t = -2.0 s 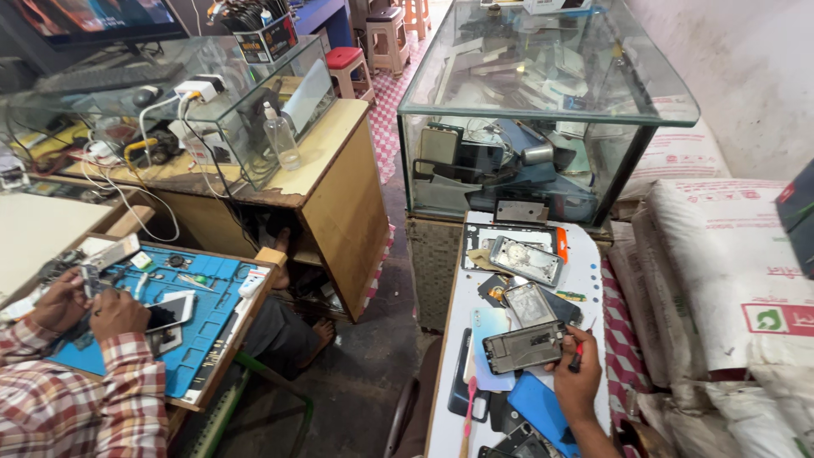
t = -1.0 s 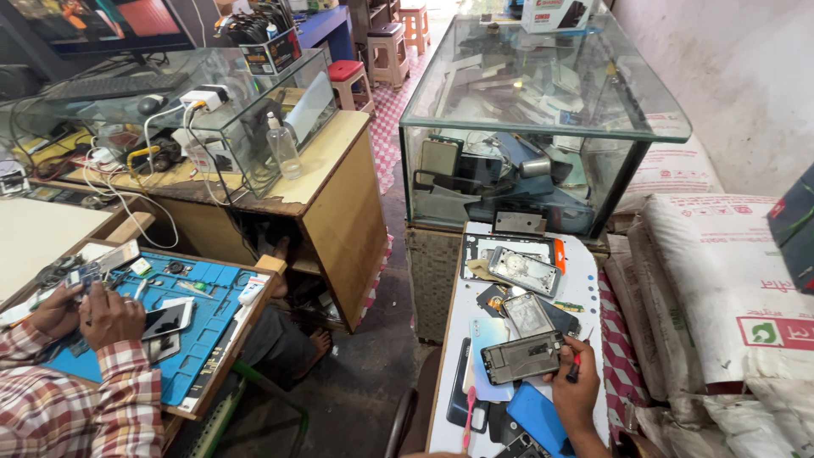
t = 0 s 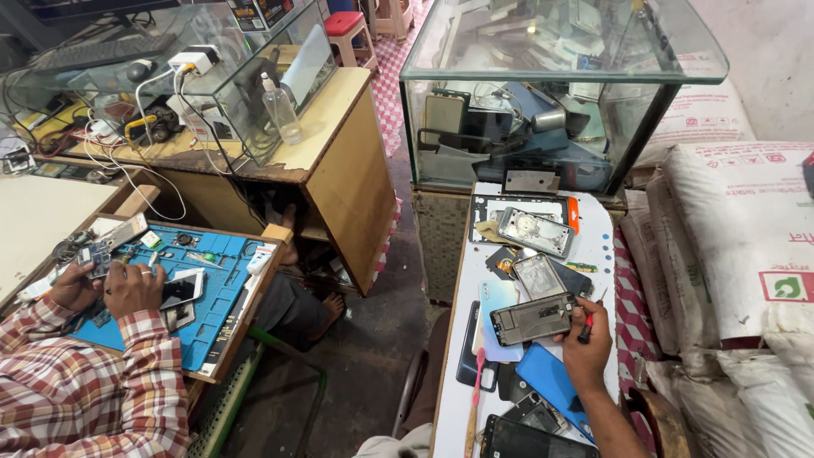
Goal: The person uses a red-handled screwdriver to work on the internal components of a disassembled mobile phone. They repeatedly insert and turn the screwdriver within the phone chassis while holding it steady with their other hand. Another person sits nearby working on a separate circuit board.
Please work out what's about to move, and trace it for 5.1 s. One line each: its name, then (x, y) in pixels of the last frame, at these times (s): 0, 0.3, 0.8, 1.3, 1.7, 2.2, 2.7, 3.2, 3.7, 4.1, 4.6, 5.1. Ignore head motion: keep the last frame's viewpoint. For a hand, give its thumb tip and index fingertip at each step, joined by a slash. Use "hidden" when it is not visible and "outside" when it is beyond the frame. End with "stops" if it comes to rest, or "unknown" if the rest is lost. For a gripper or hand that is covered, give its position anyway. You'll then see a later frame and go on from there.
gray phone chassis: (533, 318) (533, 319) (533, 320) (534, 322) (533, 322) (542, 315) (536, 290) (524, 280) (530, 284) (525, 291) stops
red-handled screwdriver: (589, 322) (589, 321) (589, 322) (591, 323) (591, 323) (596, 324) (593, 305) (607, 307) (559, 318) (548, 323) (540, 324) (536, 326)
left hand: (98, 272)/(115, 279) (95, 269)/(111, 281) (82, 271)/(91, 278) (74, 279)/(86, 274) (154, 282)/(169, 277) (515, 305)/(510, 297) (519, 282)/(521, 268) (498, 268)/(511, 265) (505, 272)/(521, 269) (502, 277)/(520, 273) (501, 276)/(518, 272) (509, 283)/(519, 271)
right hand: (574, 308)/(572, 302) (573, 309)/(571, 302) (574, 311)/(571, 304) (575, 311)/(572, 303) (576, 311)/(572, 304) (582, 311)/(581, 303) (576, 292)/(577, 283) (583, 297)/(595, 281) (553, 314)/(550, 294) (538, 317)/(538, 297) (528, 322)/(528, 298) (526, 323)/(525, 299)

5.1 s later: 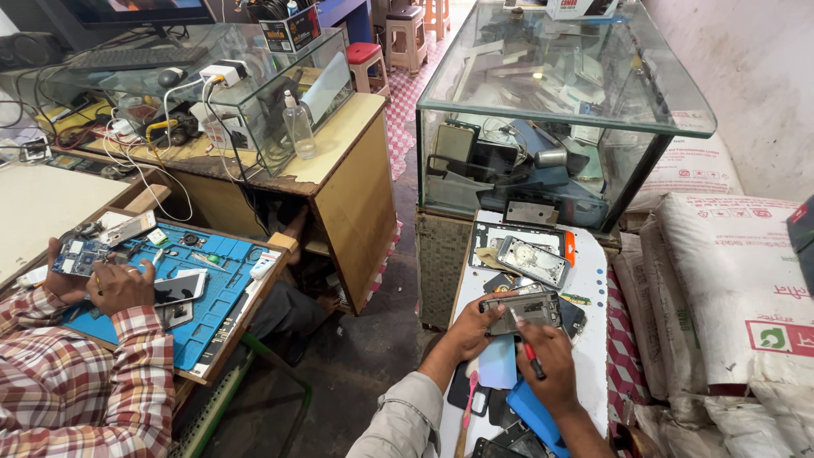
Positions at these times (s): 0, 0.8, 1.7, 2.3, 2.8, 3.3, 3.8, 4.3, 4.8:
red-handled screwdriver: (529, 351) (547, 345) (547, 345) (538, 348) (533, 351) (545, 345) (535, 349) (544, 347) (543, 346)
right hand: (519, 348)/(520, 324) (536, 343)/(540, 319) (540, 343)/(541, 319) (531, 341)/(531, 318) (526, 347)/(522, 321) (537, 341)/(539, 318) (526, 345)/(525, 321) (535, 340)/(537, 317) (534, 341)/(535, 320)

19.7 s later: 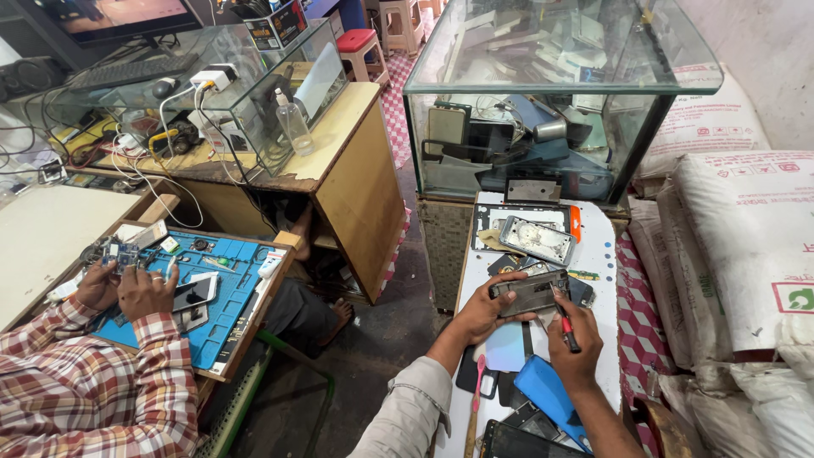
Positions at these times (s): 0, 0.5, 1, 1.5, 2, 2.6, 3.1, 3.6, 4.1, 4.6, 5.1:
red-handled screwdriver: (566, 324) (554, 332) (555, 332) (561, 328) (549, 333) (548, 331) (553, 331) (560, 327) (552, 332) (554, 330) (559, 326)
right hand: (557, 319)/(557, 299) (545, 324)/(543, 306) (544, 322)/(541, 305) (553, 322)/(553, 300) (540, 325)/(536, 304) (541, 325)/(536, 305) (542, 322)/(540, 304) (552, 320)/(552, 299) (544, 321)/(543, 299) (545, 321)/(542, 299) (551, 322)/(553, 301)

